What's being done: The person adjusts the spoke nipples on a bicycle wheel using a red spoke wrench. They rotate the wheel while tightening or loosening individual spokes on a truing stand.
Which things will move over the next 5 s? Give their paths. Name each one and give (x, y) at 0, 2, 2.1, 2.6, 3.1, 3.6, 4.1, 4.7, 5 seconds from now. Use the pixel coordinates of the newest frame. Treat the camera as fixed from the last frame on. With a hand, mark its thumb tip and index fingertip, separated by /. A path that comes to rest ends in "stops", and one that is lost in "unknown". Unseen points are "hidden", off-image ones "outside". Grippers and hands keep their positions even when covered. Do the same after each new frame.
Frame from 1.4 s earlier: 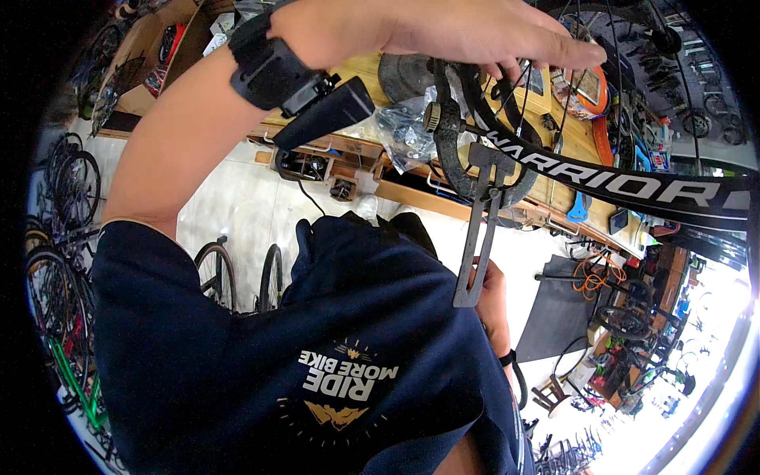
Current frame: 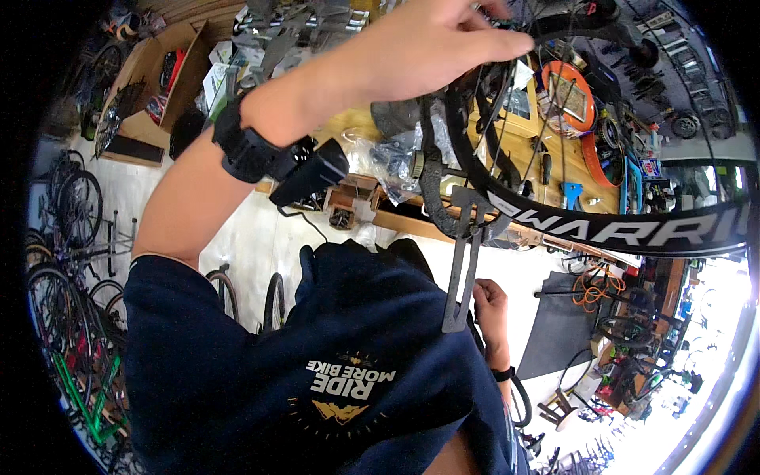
black bicycle wheel: (600, 125) outside outside outside outside outside outside stops
red spoke wrench: hidden (505, 154) (500, 151) (501, 153) (500, 145) (488, 160) (500, 152) (477, 148) (479, 139)
left hand: (543, 56)/(504, 28) (519, 80)/(503, 80) (513, 78)/(498, 74) (496, 92)/(474, 70) (473, 217)/(467, 154) (473, 244)/(483, 197) (468, 241)/(485, 197) (464, 234)/(480, 195) (462, 230)/(475, 194)
right hand: (475, 285)/(471, 285) (511, 162)/(490, 156) (508, 161)/(487, 151) (509, 157)/(492, 160) (505, 150)/(495, 160) (498, 146)/(483, 155) (507, 122)/(500, 160) (486, 132)/(469, 153) (479, 131)/(473, 155)

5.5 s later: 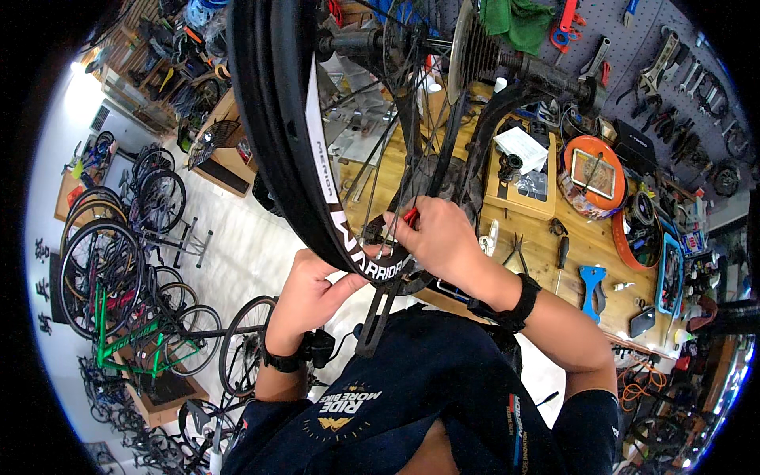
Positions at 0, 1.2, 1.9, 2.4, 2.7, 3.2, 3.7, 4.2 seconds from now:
black bicycle wheel: (350, 119) (365, 105) (367, 112) (357, 115) (355, 115) (348, 122) (365, 122) (364, 138)
red spoke wrench: (410, 217) (412, 214) (412, 213) (392, 224) (398, 223) (402, 224) (411, 216) (438, 168)
left hand: (365, 277)/(377, 254) (411, 230)/(412, 223) (431, 220)/(400, 218) (380, 217)/(416, 225) (394, 223)/(419, 224) (409, 234)/(416, 227) (429, 224)/(415, 219) (228, 286)/(325, 102)
right hand: (391, 218)/(418, 229) (438, 227)/(425, 212) (474, 236)/(467, 223) (507, 249)/(502, 239) (507, 255)/(502, 245) (506, 256)/(501, 248) (433, 230)/(433, 214) (446, 172)/(452, 176)

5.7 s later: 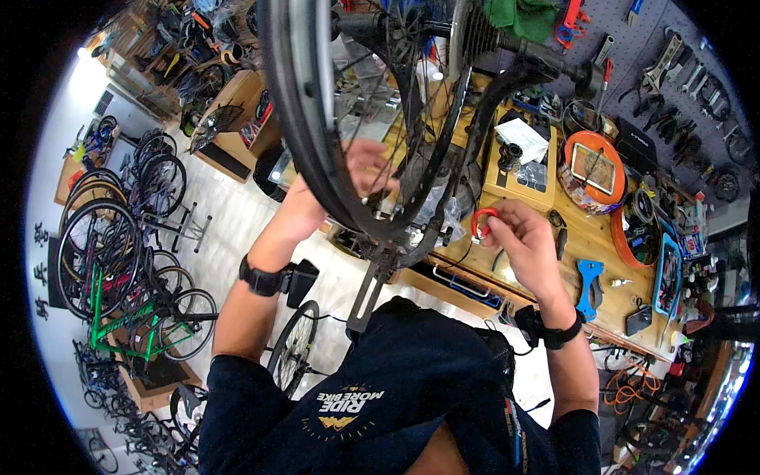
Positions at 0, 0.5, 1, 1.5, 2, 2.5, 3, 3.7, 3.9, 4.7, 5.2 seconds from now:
black bicycle wheel: (368, 107) (509, 110) (387, 76) (376, 73) (412, 73) (504, 82) (498, 82) (496, 81) (495, 84) (507, 80) (531, 82)
red spoke wrench: (482, 222) (503, 252) (521, 283) (519, 287) (492, 248) (461, 207) (434, 197) (436, 189) (430, 194) hidden hidden
left hand: (346, 158)/(382, 147) (430, 151)/(442, 156) outside outside (350, 139)/(409, 138) (426, 178)/(439, 161) (423, 178)/(435, 167) (418, 167)/(431, 168) (417, 166)/(428, 171) (429, 184)/(417, 194) (444, 196)/(433, 196)
right hand: (492, 221)/(486, 214) (486, 216)/(486, 207) (529, 284)/(527, 277) (527, 285)/(524, 281) (512, 276)/(512, 271) (460, 204)/(460, 197) (432, 195)/(434, 189) (418, 182)/(444, 199) (422, 190)/(430, 210) (432, 193)/(465, 184) (455, 208)/(472, 204)

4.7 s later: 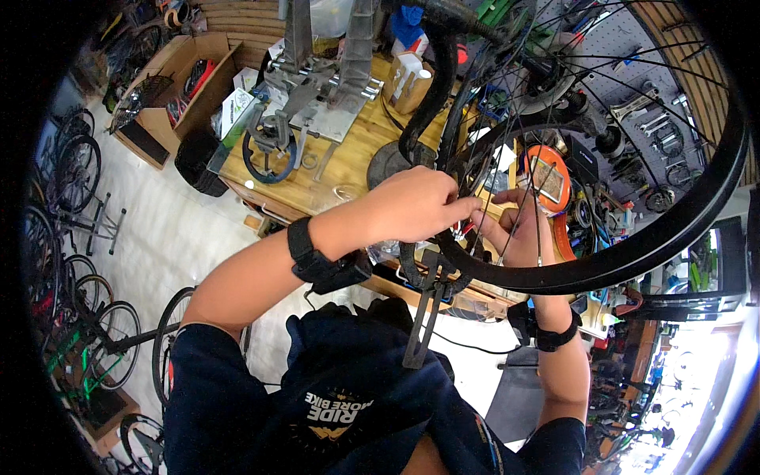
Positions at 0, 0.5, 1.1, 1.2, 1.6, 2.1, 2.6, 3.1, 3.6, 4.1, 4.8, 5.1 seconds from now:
red spoke wrench: hidden hidden (470, 209) (468, 208) (476, 201) (497, 234) (499, 231) (501, 228) (503, 228) (492, 222) (479, 222) (466, 224)
left hand: (470, 206)/(444, 212) (474, 217)/(456, 214) (496, 148)/(481, 169) (500, 146)/(481, 170) (513, 138)/(496, 167) (520, 179)/(477, 179) (535, 168)/(482, 193) (578, 119)/(561, 185) (508, 186)/(501, 182) (510, 186)/(502, 183) (505, 186)/(499, 182) (504, 188)/(495, 183)
right hand: (475, 217)/(499, 209) (487, 231)/(496, 226) (452, 206)/(472, 205) (452, 214)/(470, 201) (458, 208)/(475, 194) (470, 222)/(489, 230) (558, 233)/(557, 234) (508, 216)/(508, 211) (508, 220)/(510, 213) (475, 227)/(476, 215) (459, 219)/(464, 207) (474, 219)/(460, 208)

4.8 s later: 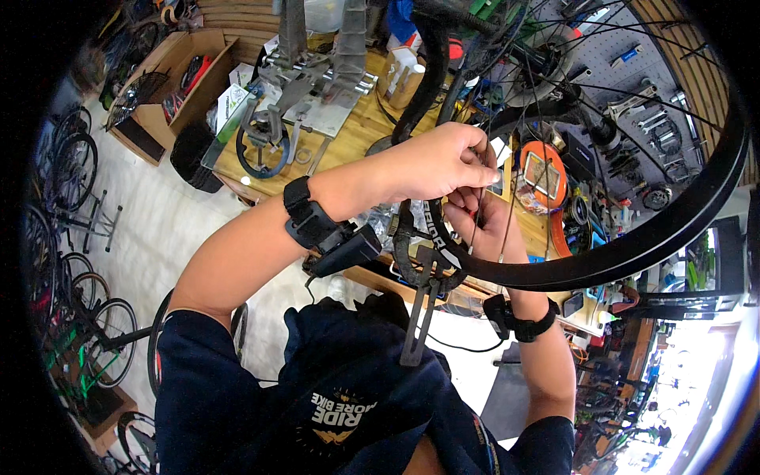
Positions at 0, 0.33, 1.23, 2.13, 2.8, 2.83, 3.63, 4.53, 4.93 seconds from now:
black bicycle wheel: (576, 125) (575, 122) (575, 121) (572, 117) (572, 121) (571, 120) (573, 127) (579, 144) (573, 141)
red spoke wrench: (470, 215) (456, 217) (456, 217) (472, 219) (462, 198) (461, 198) (453, 203) (463, 220) hidden
left hand: (496, 178)/(490, 174) (494, 180)/(486, 175) (479, 177)/(468, 158) (495, 179)/(486, 159) (480, 178)/(470, 155) (480, 179)/(470, 153) (481, 182)/(470, 146) (489, 182)/(479, 154) (500, 176)/(482, 157)
right hand: (449, 212)/(455, 200) (464, 212)/(450, 201) (451, 199)/(445, 211) (477, 221)/(461, 221) (441, 198)/(455, 180) (442, 199)/(455, 178) (457, 215)/(446, 200) (478, 208)/(468, 207) (472, 251)/(474, 250)

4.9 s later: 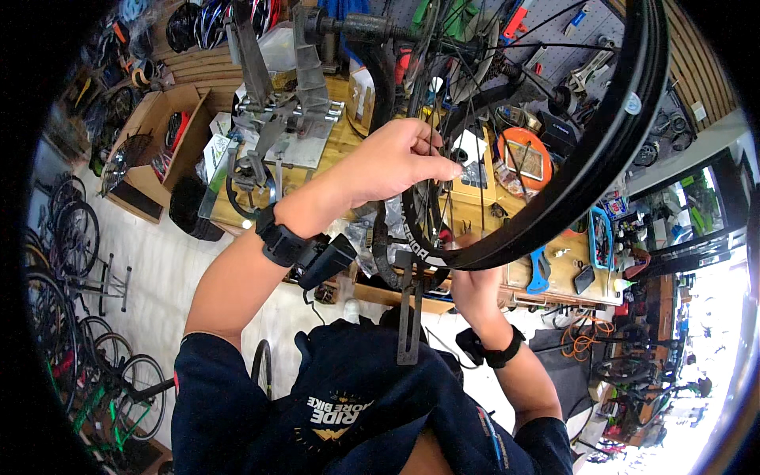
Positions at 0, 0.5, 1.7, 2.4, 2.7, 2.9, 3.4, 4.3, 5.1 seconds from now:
black bicycle wheel: (522, 119) (524, 111) (517, 96) (519, 99) (523, 101) (526, 101) (527, 113) (528, 119) (518, 111)
red spoke wrench: hidden hidden (446, 217) (436, 221) (432, 223) (429, 224) (430, 221) (430, 225) (419, 202)
left hand: (457, 171)/(441, 157) (415, 150)/(401, 126) (455, 197)/(425, 155) (449, 197)/(427, 157) (447, 198)/(424, 156) (450, 198)/(429, 157) (453, 197)/(428, 160) (451, 191)/(427, 167) (429, 185)/(414, 154)
right hand: (452, 247)/(453, 246) (516, 276)/(506, 289) (436, 213)/(439, 211) (420, 207)/(424, 198) (426, 220)/(427, 218) (430, 209)/(428, 216) (433, 219)/(429, 230) (425, 216)/(425, 219) (419, 201)/(425, 205)

